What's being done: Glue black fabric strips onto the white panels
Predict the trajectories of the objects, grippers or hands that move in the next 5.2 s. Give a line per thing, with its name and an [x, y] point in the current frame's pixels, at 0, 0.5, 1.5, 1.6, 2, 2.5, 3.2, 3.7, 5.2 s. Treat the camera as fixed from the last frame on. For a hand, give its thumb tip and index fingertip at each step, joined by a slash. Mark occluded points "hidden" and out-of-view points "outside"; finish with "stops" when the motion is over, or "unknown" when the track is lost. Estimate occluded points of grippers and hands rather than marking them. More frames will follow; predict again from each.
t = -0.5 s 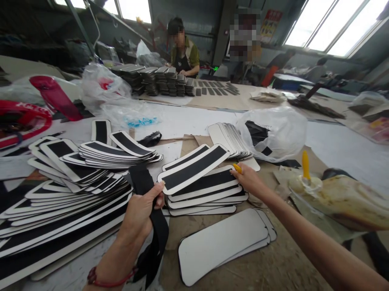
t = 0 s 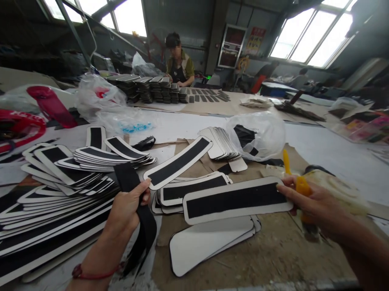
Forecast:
yellow-handled glue brush: [306, 204] [300, 222] [257, 208] [254, 193] [235, 178] [239, 181] [207, 179] [234, 183] [334, 178]
bundle of black fabric strips: [140, 212] [144, 232] [139, 241] [136, 235] [148, 222] [155, 229] [154, 227] [154, 231] hidden
white panel with black strip: [179, 162] [189, 183] [189, 183] [189, 183] hidden hidden hidden hidden hidden
white panel with black strip: [238, 200] [232, 209] [199, 202] [195, 196] [194, 190] [197, 193] [194, 195] [194, 191] [195, 192]
left hand: [155, 179]/[147, 188] [154, 202]/[150, 209] [153, 210]/[153, 212] [154, 199]/[153, 204] [165, 191]/[158, 196] [167, 192]/[162, 194] [166, 193]/[164, 192] [162, 188]/[161, 194] unknown
right hand: [276, 187]/[278, 187] [273, 198]/[273, 198] [242, 182]/[244, 190] [235, 176]/[237, 183] [226, 179]/[230, 183] [225, 174]/[223, 176] [193, 176]/[192, 178] [216, 178]/[215, 175] [335, 172]/[334, 173]

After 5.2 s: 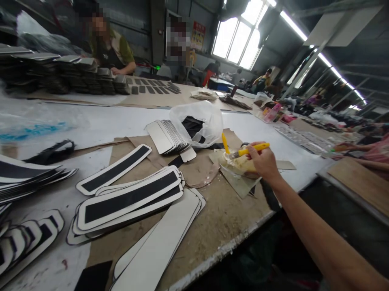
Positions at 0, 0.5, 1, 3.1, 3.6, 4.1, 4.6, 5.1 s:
yellow-handled glue brush: [249, 150] [236, 149] [238, 176] hidden hidden outside [204, 257] [181, 257]
black fabric strip: hidden hidden hidden hidden hidden [148, 275] outside [172, 284]
right hand: [248, 146]/[250, 147] [230, 151]/[230, 151] [246, 166]/[245, 166] unknown

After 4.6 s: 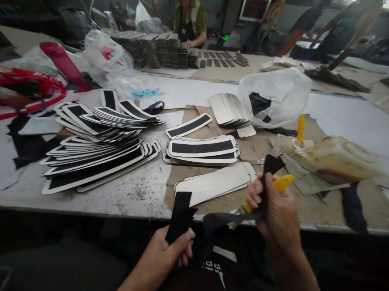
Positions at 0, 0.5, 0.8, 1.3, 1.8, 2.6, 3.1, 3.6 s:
yellow-handled glue brush: [261, 200] [234, 195] [197, 181] [194, 180] [238, 185] [265, 176] [268, 174] [256, 176]
bundle of black fabric strips: [180, 222] [168, 189] [166, 184] [163, 180] [169, 182] stops
black fabric strip: [240, 217] [224, 206] [205, 194] [204, 193] [209, 190] [208, 184] stops
left hand: [194, 227]/[189, 246] [180, 194]/[175, 206] [179, 191]/[173, 201] [177, 188]/[171, 198] [181, 186]/[178, 192] [181, 188]/[168, 202] stops
right hand: [264, 175]/[264, 183] [219, 195]/[228, 205] [188, 185]/[194, 190] [188, 183]/[192, 186] [221, 185]/[227, 188] [237, 175]/[244, 176] [241, 171]/[249, 174] [247, 174]/[252, 177]

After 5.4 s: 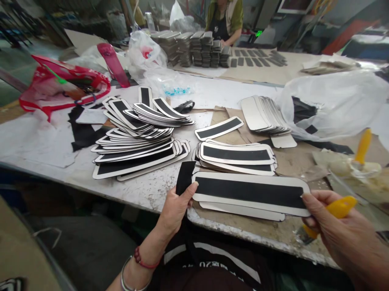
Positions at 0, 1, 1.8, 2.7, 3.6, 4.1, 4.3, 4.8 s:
yellow-handled glue brush: [325, 220] [314, 219] [311, 213] [311, 215] [320, 229] [309, 232] [307, 229] [308, 233]
white rounded panel: [249, 193] [236, 192] [236, 198] [237, 200] [240, 198] [245, 201] [240, 201] [242, 202]
black fabric strip: [249, 192] [235, 192] [235, 198] [235, 200] [239, 198] [245, 201] [239, 201] [240, 202]
left hand: [196, 184]/[192, 190] [195, 182]/[190, 181] [194, 190]/[185, 186] [198, 187]/[190, 183] [202, 186]/[196, 182] [200, 188]/[197, 188] [198, 189]/[193, 185] [200, 190]/[195, 184]
right hand: [302, 192]/[304, 199] [298, 195]/[298, 206] [288, 198]/[299, 215] [285, 201]/[296, 216] [301, 202]/[303, 218] [287, 203]/[290, 217] [285, 204]/[292, 218] [292, 204]/[291, 215]

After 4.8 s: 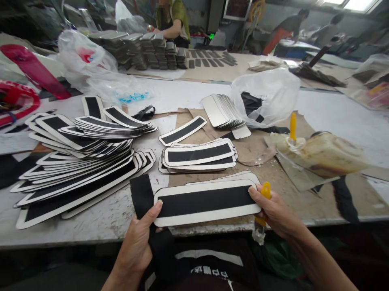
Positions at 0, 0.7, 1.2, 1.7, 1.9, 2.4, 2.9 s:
yellow-handled glue brush: [263, 212] [263, 205] [261, 207] [261, 200] [257, 187] [244, 162] [249, 155]
bundle of black fabric strips: [144, 206] [145, 199] [145, 202] [146, 196] [144, 191] [137, 169] hidden
white rounded panel: [207, 202] [202, 199] [203, 200] [209, 192] [210, 182] [193, 168] [194, 168]
black fabric strip: [207, 202] [202, 199] [203, 200] [209, 191] [210, 182] [193, 168] [194, 167]
left hand: [164, 203]/[161, 196] [168, 198]/[162, 194] [166, 201]/[161, 194] [158, 189]/[163, 202] [161, 185]/[154, 198] [159, 165]/[150, 177] unknown
right hand: [248, 190]/[250, 200] [246, 187]/[251, 195] [249, 183]/[249, 191] [250, 176]/[251, 189] [244, 165]/[246, 177] [233, 144]/[237, 156] [233, 145]/[238, 156]

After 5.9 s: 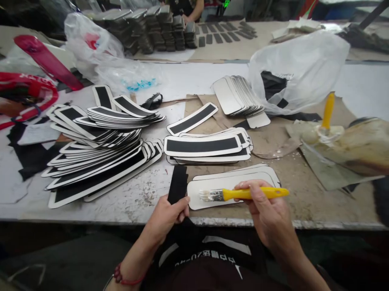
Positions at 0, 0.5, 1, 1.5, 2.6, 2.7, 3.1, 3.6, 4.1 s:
yellow-handled glue brush: [242, 194] [253, 193] [286, 192] [313, 209] [227, 235] [226, 241] [275, 230] [220, 195] [202, 186]
bundle of black fabric strips: [177, 190] [173, 191] [174, 192] [171, 192] [180, 222] [183, 224] [206, 241] [168, 196] [171, 189]
black fabric strip: hidden hidden hidden hidden [197, 217] [200, 219] [247, 230] [225, 213] [215, 198]
left hand: [191, 196]/[188, 215] [188, 197]/[183, 215] [188, 195]/[184, 216] [187, 197]/[184, 212] [199, 229]/[207, 236] [204, 232]/[210, 240] [218, 262]/[220, 274] [185, 202]/[186, 202] [186, 196]/[180, 208]
right hand: [250, 186]/[241, 189] [256, 188]/[251, 189] [285, 191]/[279, 188] [308, 204]/[299, 200] [196, 219]/[207, 221] [198, 225]/[212, 228] [275, 195]/[274, 203] [205, 201]/[217, 209] [195, 191]/[200, 192]

